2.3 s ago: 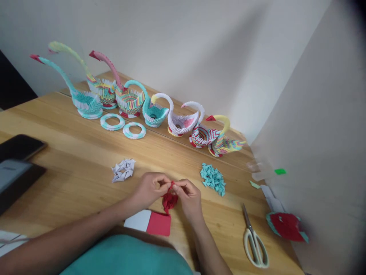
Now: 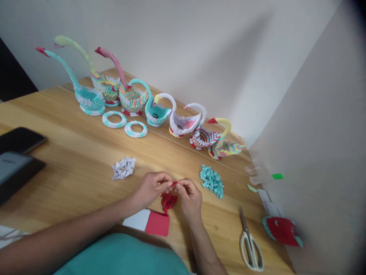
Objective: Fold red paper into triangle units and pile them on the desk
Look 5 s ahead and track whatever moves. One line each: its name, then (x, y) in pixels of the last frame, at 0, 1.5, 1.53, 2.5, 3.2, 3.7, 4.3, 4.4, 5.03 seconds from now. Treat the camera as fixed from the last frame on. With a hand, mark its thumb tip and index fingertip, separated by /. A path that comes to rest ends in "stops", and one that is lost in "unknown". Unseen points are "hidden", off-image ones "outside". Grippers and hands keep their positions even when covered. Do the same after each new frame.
red paper piece: (174, 185) (174, 184) (175, 183) (177, 185) (175, 187) (175, 183) (172, 179) (172, 177) (166, 173)
left hand: (173, 184)/(170, 188) (175, 182)/(174, 184) (175, 183)/(174, 183) (175, 186)/(175, 187) (177, 189)/(175, 190) (175, 182)/(173, 185) (169, 177)/(169, 176) (169, 176)/(169, 175) (163, 172)/(166, 170)
right hand: (177, 183)/(176, 186) (178, 185)/(174, 184) (178, 185)/(175, 184) (177, 185)/(175, 187) (179, 187)/(176, 188) (178, 187)/(174, 187) (237, 209)/(233, 206) (250, 222)/(247, 219) (245, 249)/(240, 244)

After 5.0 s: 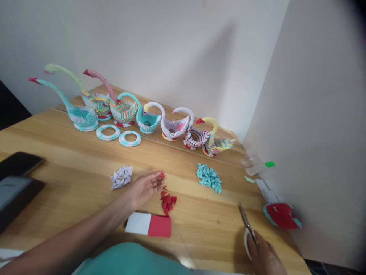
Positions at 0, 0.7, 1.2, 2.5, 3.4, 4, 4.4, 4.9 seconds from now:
red paper piece: (162, 176) (168, 184) (168, 187) (168, 185) (167, 183) stops
white-handled scissors: (250, 231) (196, 226) (189, 222) (187, 222) (182, 218) (247, 215) stops
left hand: (159, 175)/(162, 173) (165, 183)/(168, 182) (168, 185)/(170, 185) (167, 182)/(169, 184) (168, 182)/(169, 180) (165, 180)/(166, 179) (168, 181)/(167, 179) (169, 181)/(168, 183)
right hand: (248, 239)/(244, 236) (199, 230)/(192, 216) (192, 228)/(186, 214) (188, 225)/(182, 215) (183, 218)/(178, 210) (251, 216)/(253, 215) (193, 193)/(190, 188) (173, 183)/(169, 183)

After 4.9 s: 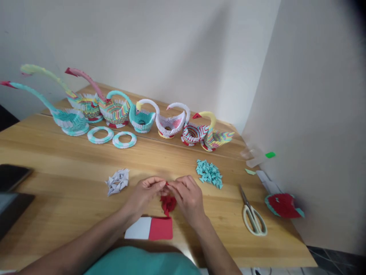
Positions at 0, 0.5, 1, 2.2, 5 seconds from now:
left hand: (167, 183)/(166, 184) (165, 185)/(168, 190) (165, 184)/(167, 188) (166, 188)/(168, 192) unknown
right hand: (171, 185)/(167, 185) (172, 186)/(169, 189) (169, 187)/(168, 187) (173, 190)/(170, 192) (172, 228)/(167, 230)

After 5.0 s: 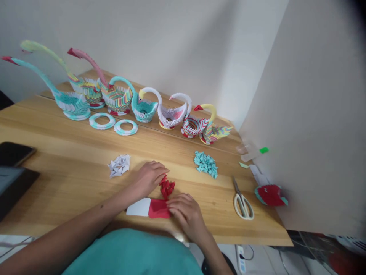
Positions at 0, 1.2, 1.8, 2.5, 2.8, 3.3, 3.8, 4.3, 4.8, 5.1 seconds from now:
red paper piece: (160, 209) (168, 167) stops
right hand: (171, 206)/(167, 208) (175, 168)/(175, 170) (173, 169)/(171, 161) (174, 168)/(171, 164) (174, 168)/(170, 165) (170, 169)/(168, 164) (170, 168)/(169, 174) (172, 167)/(170, 174) stops

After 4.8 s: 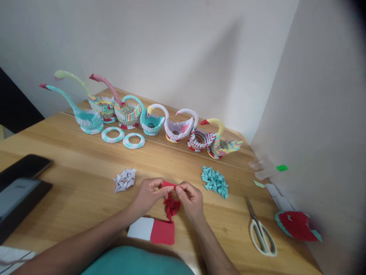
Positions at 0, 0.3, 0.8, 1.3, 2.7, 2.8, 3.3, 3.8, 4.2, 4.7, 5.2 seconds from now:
red paper piece: (169, 185) (170, 185) (170, 184) (171, 184) (172, 186) (173, 186) (173, 187) (175, 187) (172, 189) (174, 191) (175, 194)
left hand: (173, 187)/(167, 195) (173, 187)/(166, 196) (171, 187)/(165, 194) (168, 184)/(165, 191) (168, 187)/(169, 192) (168, 187)/(169, 193) (168, 189)/(172, 193) (172, 191)/(174, 193) (169, 191)/(171, 194) (171, 191)/(172, 195) (174, 194)/(172, 201)
right hand: (177, 187)/(175, 194) (177, 187)/(175, 195) (174, 187)/(173, 194) (174, 187)/(174, 196) (175, 189)/(174, 191) (176, 188)/(174, 190) (175, 188)/(174, 192) (177, 188)/(176, 179) (174, 190)/(172, 189) (178, 188)/(175, 190) (180, 188)/(177, 193)

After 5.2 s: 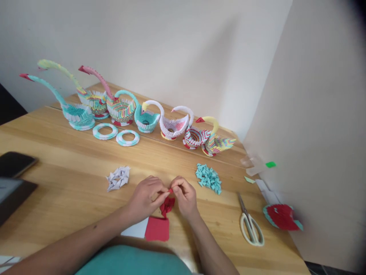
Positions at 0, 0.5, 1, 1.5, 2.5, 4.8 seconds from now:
red paper piece: (170, 191) (169, 191) (169, 189) (174, 190) (170, 183) (170, 183)
left hand: (169, 191)/(167, 198) (167, 191)/(163, 199) (166, 188)/(165, 194) (171, 196)/(168, 191) (169, 189)/(169, 177) unknown
right hand: (175, 185)/(172, 191) (171, 188)/(170, 193) (172, 188)/(169, 190) (174, 188)/(171, 190) (173, 185)/(171, 179) (174, 183)/(168, 177)

